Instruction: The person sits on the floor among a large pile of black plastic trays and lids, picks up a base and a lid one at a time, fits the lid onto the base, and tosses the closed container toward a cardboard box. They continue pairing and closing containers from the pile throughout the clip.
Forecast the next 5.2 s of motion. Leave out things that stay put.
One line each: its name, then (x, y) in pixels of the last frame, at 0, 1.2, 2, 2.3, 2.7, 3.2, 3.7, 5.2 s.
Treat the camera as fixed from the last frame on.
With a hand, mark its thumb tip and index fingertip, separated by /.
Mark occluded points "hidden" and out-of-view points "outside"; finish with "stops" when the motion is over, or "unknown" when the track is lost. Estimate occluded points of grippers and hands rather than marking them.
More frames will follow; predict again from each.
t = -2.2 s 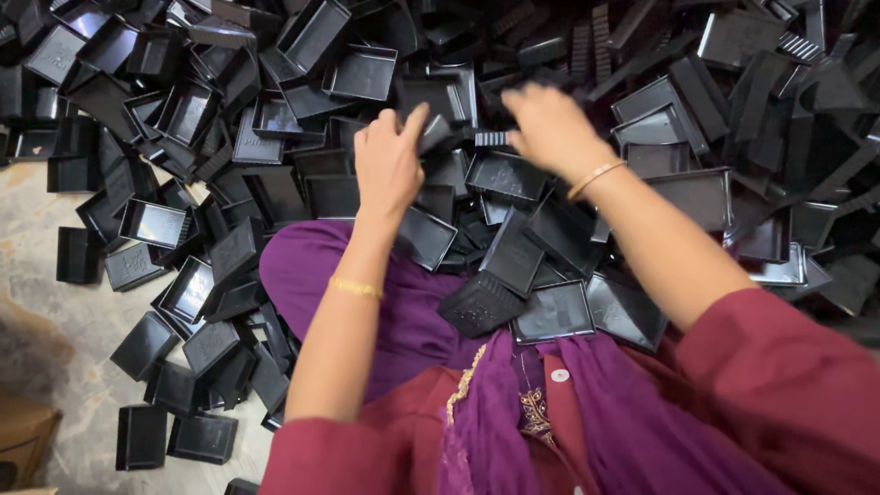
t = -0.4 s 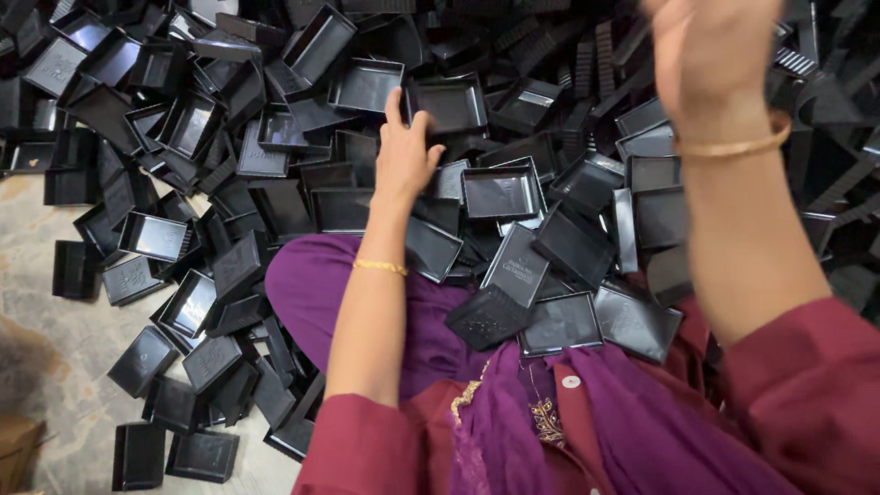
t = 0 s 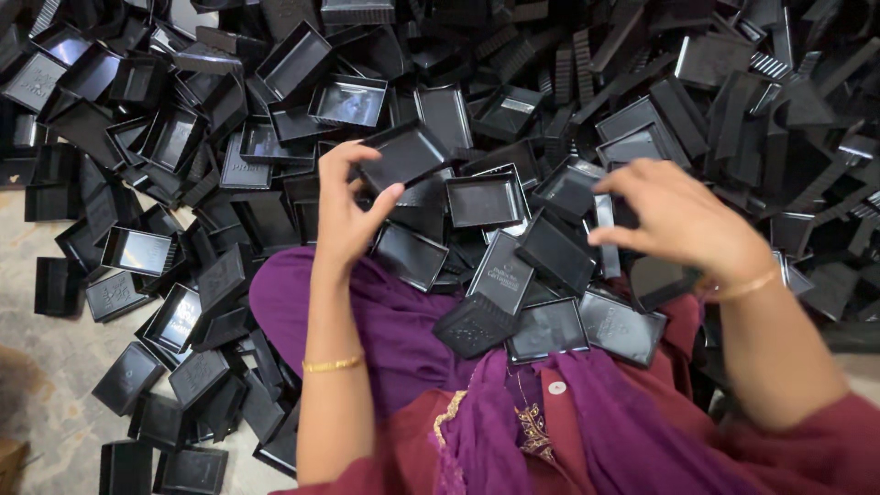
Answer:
black plastic tray: (403, 155) (438, 174) (405, 209) hidden hidden hidden hidden hidden
black plastic lid: (619, 227) (463, 178) (410, 198) hidden hidden hidden hidden hidden
black plastic tray: hidden hidden hidden (423, 189) (463, 207) (437, 195) (442, 224) hidden
black plastic lid: hidden (569, 195) (569, 195) (569, 195) (588, 149) (474, 170) (448, 212) hidden
black plastic tray: hidden hidden hidden hidden hidden hidden (509, 182) (353, 209)
left hand: (396, 189)/(371, 158) (397, 147)/(428, 109) (352, 173)/(367, 168) (462, 225)/(446, 203) (462, 233)/(452, 198) (388, 159)/(429, 135) (400, 159)/(422, 181) (289, 199)/(316, 165)
right hand: (587, 245)/(592, 188) (454, 222)/(470, 149) (440, 218)/(451, 192) (611, 8)/outside (562, 160)/(584, 123) (472, 229)/(495, 169) (473, 238)/(465, 210) unknown

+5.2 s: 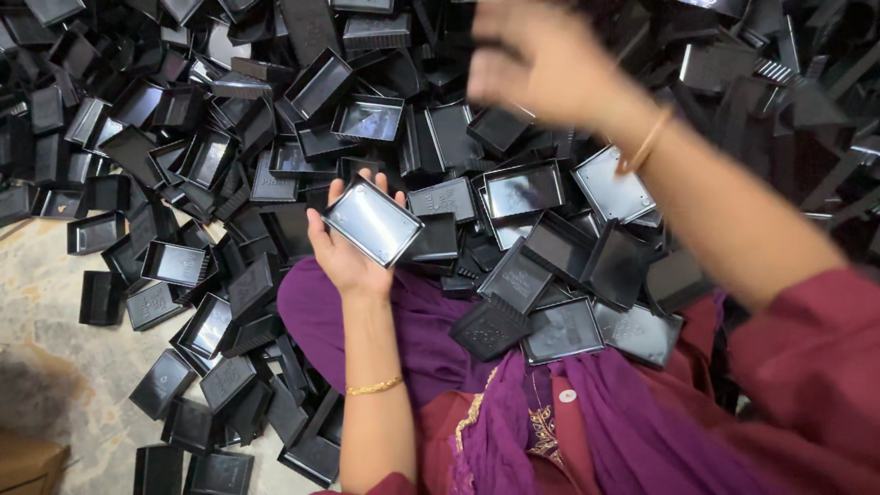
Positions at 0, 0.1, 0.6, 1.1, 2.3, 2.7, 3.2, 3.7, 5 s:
black plastic tray: (373, 220) (375, 222) (442, 212) (435, 206) hidden hidden hidden hidden hidden
black plastic lid: (523, 190) (523, 190) (492, 138) (457, 178) hidden hidden hidden hidden hidden
black plastic tray: (433, 238) (433, 238) hidden hidden (435, 230) (414, 202) (472, 209) (468, 201) hidden
black plastic lid: (615, 186) (615, 186) (615, 186) (615, 186) (615, 186) (603, 174) (556, 164) (490, 191) hidden
left hand: (313, 212)/(337, 180) (310, 211)/(344, 171) (389, 182)/(428, 152) (383, 183)/(412, 148) (430, 221)/(437, 196) (403, 190)/(396, 158) (417, 171)/(460, 157) (421, 173)/(462, 152) (471, 227)/(468, 169)

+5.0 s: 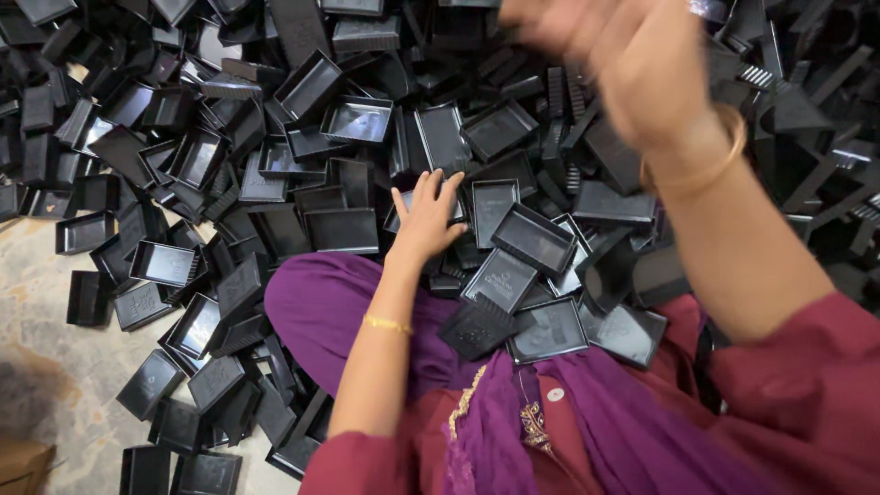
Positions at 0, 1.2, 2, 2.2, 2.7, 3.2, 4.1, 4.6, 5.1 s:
black plastic tray: (426, 206) (473, 223) hidden hidden hidden hidden hidden hidden hidden
black plastic lid: (533, 238) (486, 219) hidden hidden hidden hidden hidden hidden hidden
black plastic tray: (477, 327) (477, 327) (480, 319) (478, 262) (467, 215) (489, 246) hidden hidden hidden
black plastic lid: (625, 147) (625, 147) (625, 147) (612, 142) (492, 206) (493, 231) hidden hidden hidden
black plastic tray: hidden hidden (540, 203) (540, 203) (540, 203) (540, 203) (537, 204) (554, 182) (568, 181)
black plastic lid: hidden hidden hidden hidden hidden hidden hidden (580, 177) (558, 183)
left hand: (462, 228)/(459, 170) (441, 186)/(475, 169) (478, 310)/(482, 283) (454, 243)/(459, 218) (437, 186)/(467, 163) (461, 185)/(456, 205) (506, 201)/(496, 186) (528, 172)/(526, 142) (514, 148)/(544, 129)
right hand: (557, 50)/(540, 27) (486, 245)/(486, 205) unknown

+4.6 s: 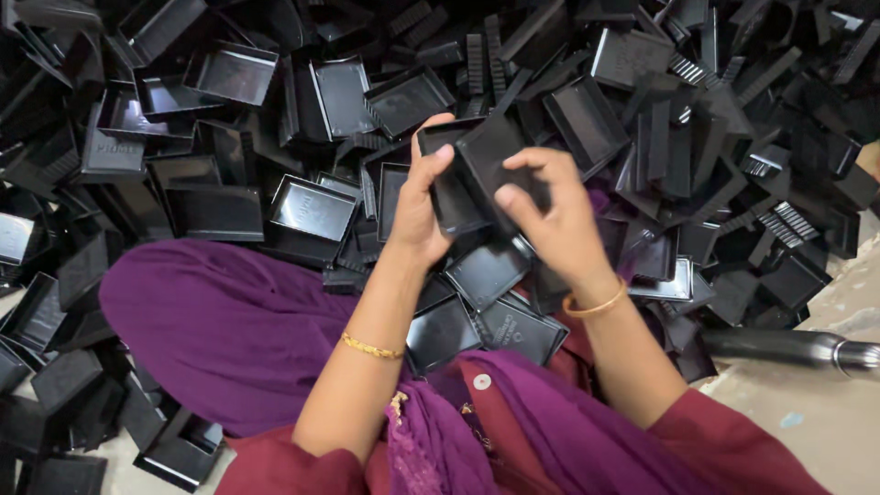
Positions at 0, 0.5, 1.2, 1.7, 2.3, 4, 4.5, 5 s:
black plastic tray: (451, 179) (459, 182) (456, 218) hidden hidden hidden hidden hidden
black plastic lid: (500, 165) (476, 170) (460, 201) hidden hidden hidden hidden hidden
black plastic tray: (399, 201) (399, 201) (400, 203) (400, 204) (456, 153) hidden hidden (442, 174)
left hand: (445, 155)/(448, 118) (426, 127)/(465, 106) (403, 136)/(395, 167) (388, 185)/(371, 160) (418, 137)/(416, 140) (467, 225)/(485, 219) (515, 238)/(541, 237) (436, 226)/(492, 228)
right hand: (507, 196)/(524, 158) (482, 222)/(499, 161) (463, 236)/(473, 199) (590, 53)/(626, 7) (520, 206)/(527, 159) unknown

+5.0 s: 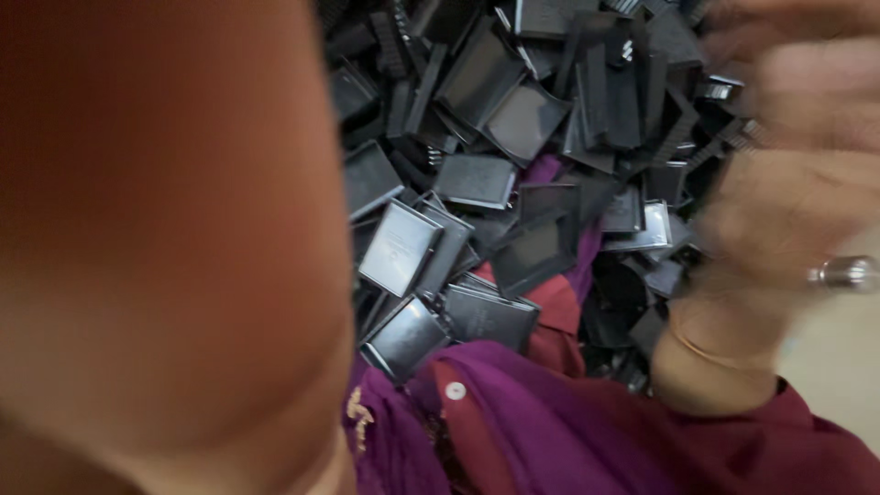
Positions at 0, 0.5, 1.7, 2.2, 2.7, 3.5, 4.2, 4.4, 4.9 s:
black plastic tray: (369, 179) (369, 179) (345, 161) (348, 210) hidden hidden hidden hidden hidden
black plastic lid: hidden hidden (379, 145) (363, 190) hidden hidden hidden hidden hidden
black plastic tray: (332, 96) (332, 96) (332, 96) (332, 96) (344, 96) (365, 165) (353, 206) (305, 15) hidden
black plastic lid: hidden hidden hidden hidden hidden (383, 161) (360, 184) (306, 4) hidden
left hand: (227, 332)/(297, 319) (390, 82)/(382, 76) (322, 129)/(344, 77) (283, 139)/(307, 172) (363, 127)/(371, 94) (333, 119)/(354, 95) (280, 142)/(316, 163) (322, 130)/(334, 119) (345, 150)/(332, 120)
right hand: (632, 73)/outside (532, 119)/(526, 102) (375, 207)/(394, 142) (379, 220)/(390, 185) (406, 59)/(376, 8) (392, 184)/(396, 128) (377, 209)/(381, 174) (382, 70)/(427, 42) (476, 142)/(512, 88)

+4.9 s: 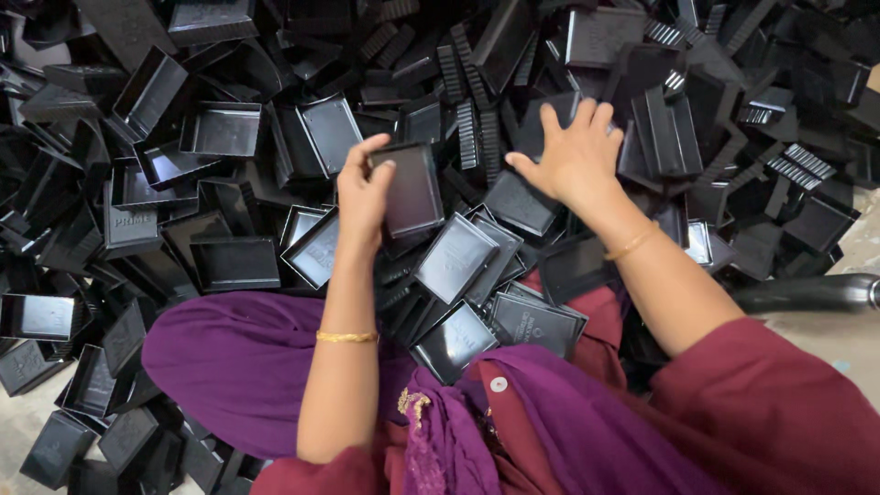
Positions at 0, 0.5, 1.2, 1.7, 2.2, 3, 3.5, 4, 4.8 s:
black plastic tray: (410, 190) (412, 169) (403, 214) hidden hidden hidden hidden hidden hidden
black plastic lid: (546, 127) (460, 128) (407, 200) hidden hidden hidden hidden hidden hidden
black plastic tray: (421, 122) (421, 122) (421, 122) (416, 131) (397, 166) (442, 179) (434, 204) hidden hidden
black plastic lid: (584, 129) (584, 129) (584, 129) (584, 129) (559, 150) (460, 166) (439, 186) hidden hidden
black plastic tray: (331, 135) (331, 135) (331, 135) (331, 135) (331, 135) (331, 135) (331, 135) (350, 133) (383, 166)
left hand: (391, 169)/(380, 141) (343, 132)/(397, 106) (333, 165)/(371, 184) (418, 173)/(411, 141) (352, 139)/(376, 106) (398, 134)/(439, 122) (373, 139)/(392, 168) (345, 142)/(305, 99) (373, 163)/(353, 134)
right hand: (514, 163)/(550, 113) (474, 179)/(494, 113) (437, 240)/(448, 208) (490, 36)/outside (581, 158)/(557, 106) (464, 209)/(475, 139) (455, 224)/(460, 188) outside (417, 146)/(409, 104)

